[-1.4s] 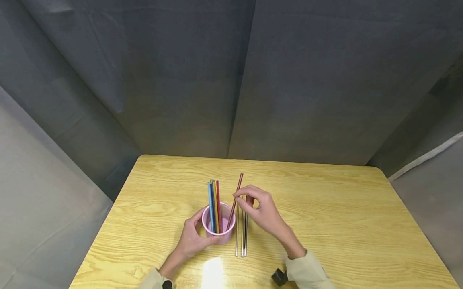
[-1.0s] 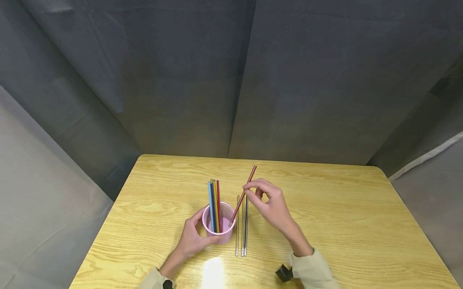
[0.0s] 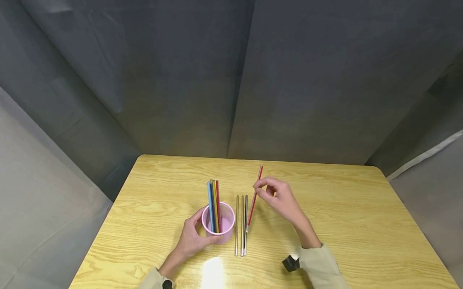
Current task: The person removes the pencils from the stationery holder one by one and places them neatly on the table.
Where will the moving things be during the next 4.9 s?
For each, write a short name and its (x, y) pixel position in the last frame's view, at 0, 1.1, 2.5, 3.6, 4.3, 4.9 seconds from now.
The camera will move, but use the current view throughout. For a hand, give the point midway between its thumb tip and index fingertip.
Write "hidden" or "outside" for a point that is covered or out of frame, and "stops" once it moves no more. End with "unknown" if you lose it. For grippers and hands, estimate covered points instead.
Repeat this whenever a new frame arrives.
red pencil: (255, 199) (252, 219) (250, 225) stops
red pencil: (218, 206) (218, 206) (218, 206) (218, 206) (222, 206) (229, 205)
right hand: (261, 189) (257, 207) (243, 199) (227, 206) (229, 204) (235, 202)

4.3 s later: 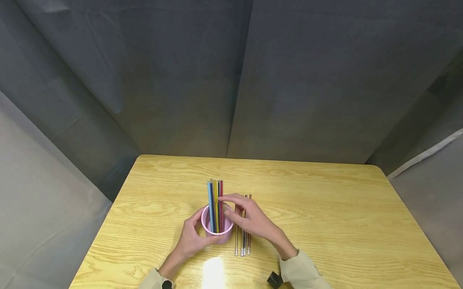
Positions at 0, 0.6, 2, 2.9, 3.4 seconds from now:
red pencil: (222, 206) (228, 205) (239, 197) (249, 192) (254, 195)
right hand: (229, 204) (235, 202) (247, 192) (260, 184) (263, 185)

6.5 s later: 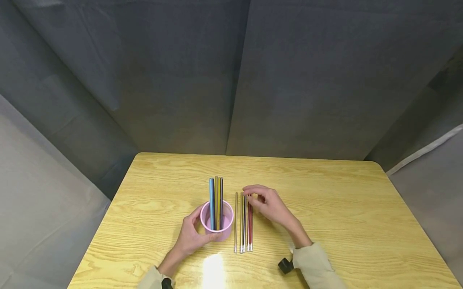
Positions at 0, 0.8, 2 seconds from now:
right hand: (251, 196) (231, 202) (237, 201)

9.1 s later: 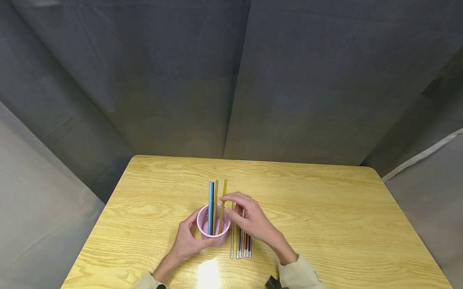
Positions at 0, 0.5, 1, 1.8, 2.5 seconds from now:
yellow pencil: (223, 206) (228, 203) (234, 199) (242, 196) (248, 198)
right hand: (229, 205) (235, 200) (242, 194) (254, 189) (259, 188)

